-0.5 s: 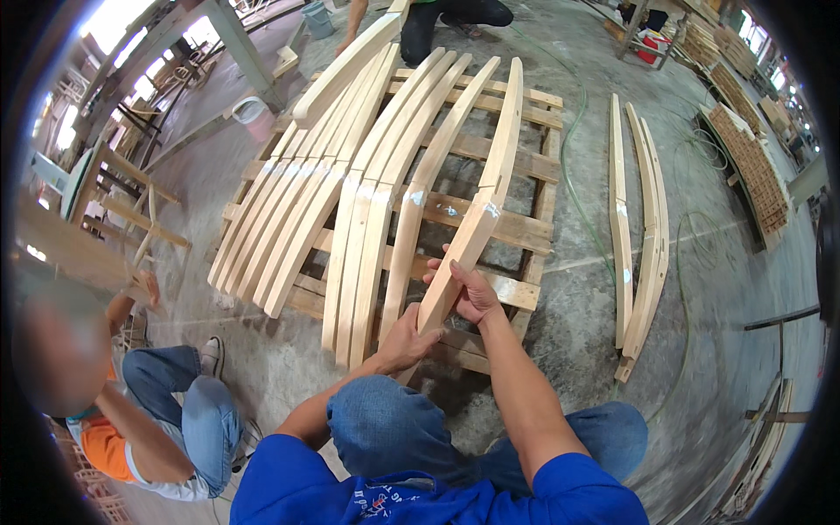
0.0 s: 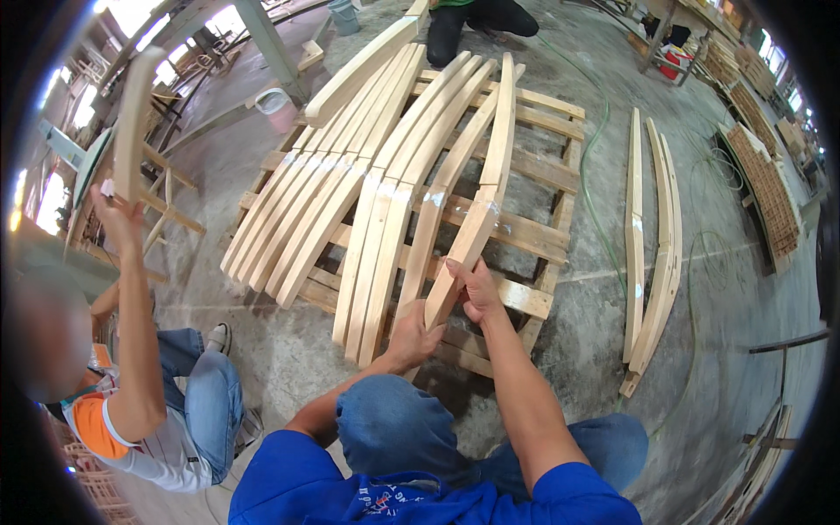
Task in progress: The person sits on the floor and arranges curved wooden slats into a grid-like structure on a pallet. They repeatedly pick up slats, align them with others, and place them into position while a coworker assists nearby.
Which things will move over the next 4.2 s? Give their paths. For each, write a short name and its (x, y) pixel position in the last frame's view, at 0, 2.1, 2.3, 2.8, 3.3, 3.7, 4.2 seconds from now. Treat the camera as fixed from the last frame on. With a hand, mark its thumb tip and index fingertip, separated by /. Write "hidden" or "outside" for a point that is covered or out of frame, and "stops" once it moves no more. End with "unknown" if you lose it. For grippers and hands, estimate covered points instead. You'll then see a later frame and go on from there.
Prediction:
curved wooden slat with mortise: (484, 205) (484, 153) (488, 156) (506, 153) (525, 131) (540, 124) (571, 137)
curved wooden slat with two tape patches: (634, 228) (534, 220) (519, 229) (468, 228) (459, 221) stops
curved wooden slat: (664, 236) (664, 236) (664, 236) (664, 236) (674, 262) (666, 257) (652, 258)
left hand: (445, 324)/(431, 306) (416, 297)/(408, 274) (421, 298)/(412, 276) (431, 290)/(425, 261) (443, 273)/(435, 246) (468, 262)/(455, 235) (476, 276)/(469, 243)
right hand: (449, 258)/(456, 249) (521, 343)/(537, 332) (504, 349)/(521, 339) (427, 360)/(457, 344) (640, 324)/(661, 324) (636, 324)/(637, 322) (618, 325)/(621, 324)

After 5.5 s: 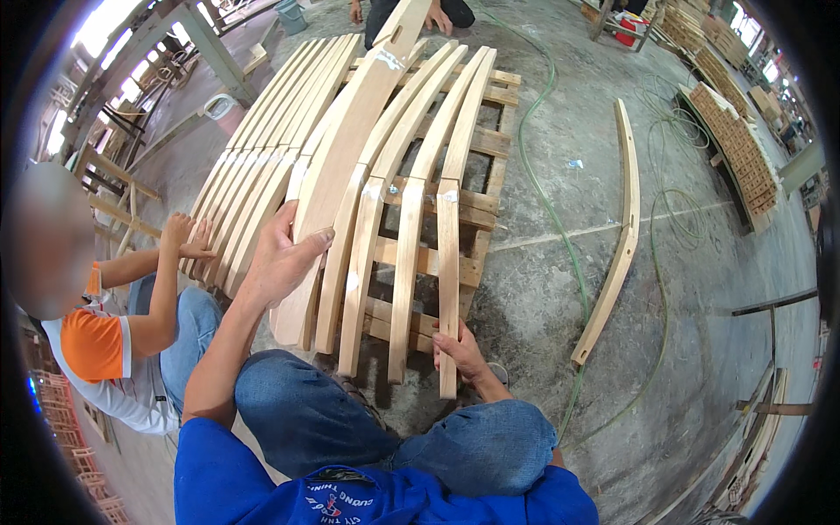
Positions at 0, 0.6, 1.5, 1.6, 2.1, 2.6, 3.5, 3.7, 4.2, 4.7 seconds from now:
curved wooden slat with mortise: (357, 112) (323, 103) (234, 174) (239, 164) (165, 139) (306, 139) stops
curved wooden slat: (449, 199) (441, 202) (441, 202) (441, 202) (441, 202) (441, 202) (441, 202) (441, 202) (429, 204) (426, 210)
curved wooden slat: (630, 230) (630, 230) (604, 232) (606, 239) (591, 235) (507, 203) (462, 211) (468, 214) (461, 215) (453, 213)
curved wooden slat: (413, 193) (413, 193) (413, 193) (413, 193) (413, 193) (413, 193) (399, 196) (405, 193) (396, 192) (396, 192)
left hand: (329, 235)/(326, 215) (305, 238)/(299, 217) (237, 262)/(230, 248) (235, 256)/(230, 242) (194, 249)/(183, 239) (377, 266)/(365, 258) (396, 263)/(375, 257) (415, 260)/(393, 249) (440, 282)/(414, 264) (433, 289)/(409, 273)
right hand: (433, 335)/(433, 324) (563, 307)/(574, 306) (565, 297)/(572, 300) (563, 303)/(566, 305) (551, 324)/(556, 328) (481, 331)/(488, 324) (452, 341)/(461, 333) (460, 341)/(468, 335) (460, 341)/(474, 311) (443, 339)/(464, 311)

